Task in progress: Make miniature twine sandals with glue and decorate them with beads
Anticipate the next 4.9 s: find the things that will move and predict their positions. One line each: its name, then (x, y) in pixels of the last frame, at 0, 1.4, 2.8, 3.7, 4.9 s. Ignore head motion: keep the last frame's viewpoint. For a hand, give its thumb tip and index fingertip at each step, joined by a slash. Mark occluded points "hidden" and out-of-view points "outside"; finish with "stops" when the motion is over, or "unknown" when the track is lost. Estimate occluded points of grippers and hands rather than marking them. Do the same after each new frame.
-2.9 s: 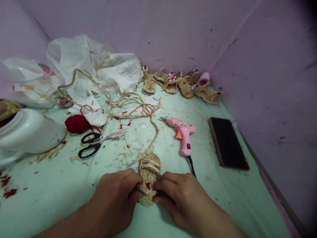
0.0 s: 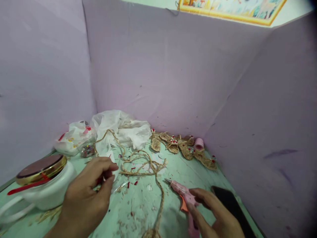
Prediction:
miniature twine sandal: (152, 234) outside (176, 228) outside outside
braided twine length: (141, 165) (132, 144) (126, 150) stops
left hand: (109, 173)/(113, 171) (138, 157)/(139, 154) outside outside (111, 220)/(114, 225)
right hand: (195, 202)/(193, 192) outside/(161, 220) (185, 222)/(185, 219) (181, 218)/(178, 218) outside

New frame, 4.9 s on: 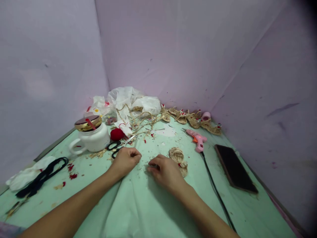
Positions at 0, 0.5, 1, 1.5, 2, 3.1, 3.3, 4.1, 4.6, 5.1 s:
left hand: (139, 157)/(141, 161) (141, 161)/(144, 163) (140, 158)/(142, 160) (147, 160)/(148, 164) (138, 151)/(138, 157) (69, 137)/(61, 132) (68, 135)/(71, 138) (143, 141)/(141, 148) (145, 150)/(143, 156) (144, 137)/(140, 152)
right hand: (150, 168)/(148, 167) (153, 164)/(150, 165) (169, 154)/(172, 167) (165, 154)/(166, 168) (165, 154)/(167, 168) (158, 166)/(154, 162) (159, 166)/(156, 162) (144, 142)/(144, 145) (146, 148)/(151, 153) (155, 130)/(154, 135)

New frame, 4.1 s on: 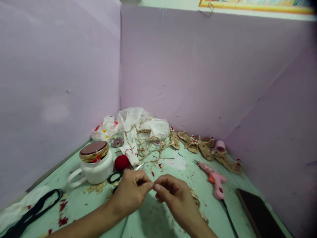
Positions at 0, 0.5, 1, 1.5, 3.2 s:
clear plastic bead container: (116, 140) (116, 140) (116, 140) (116, 140) (130, 131)
left hand: (152, 183)/(149, 192) (154, 194)/(150, 203) (155, 182)/(147, 197) (147, 178)/(150, 178) (145, 176)/(147, 177)
right hand: (154, 186)/(153, 189) (156, 195)/(162, 201) (169, 174)/(168, 179) (156, 176)/(155, 174) (142, 125)/(139, 129)

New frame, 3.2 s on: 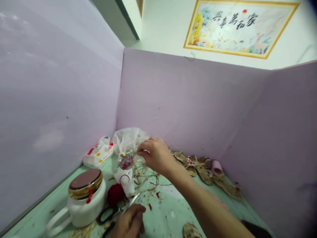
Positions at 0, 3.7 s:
clear plastic bead container: (129, 155) outside
left hand: (144, 211)/(146, 212) (145, 213)/(160, 218)
right hand: (142, 151)/(139, 155) outside

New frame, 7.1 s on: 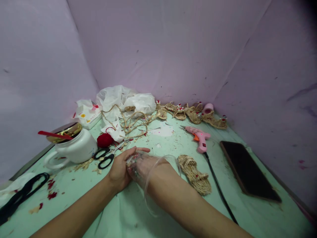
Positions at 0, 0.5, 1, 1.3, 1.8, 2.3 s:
clear plastic bead container: (151, 177) (152, 175) (146, 163) (146, 160) (142, 159) (141, 169)
small red bead: hidden hidden (146, 156) (148, 149) (158, 135) hidden
left hand: (137, 149)/(148, 151) (138, 149)/(148, 150) (133, 146)/(141, 148) (133, 146)/(140, 149) (132, 146)/(143, 147) (130, 146)/(139, 149)

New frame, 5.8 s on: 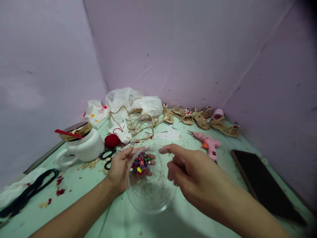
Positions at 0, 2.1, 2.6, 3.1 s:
clear plastic bead container: hidden (156, 173) (158, 173) (151, 164)
right hand: (172, 165)/(158, 154) (190, 174)/(183, 191) unknown

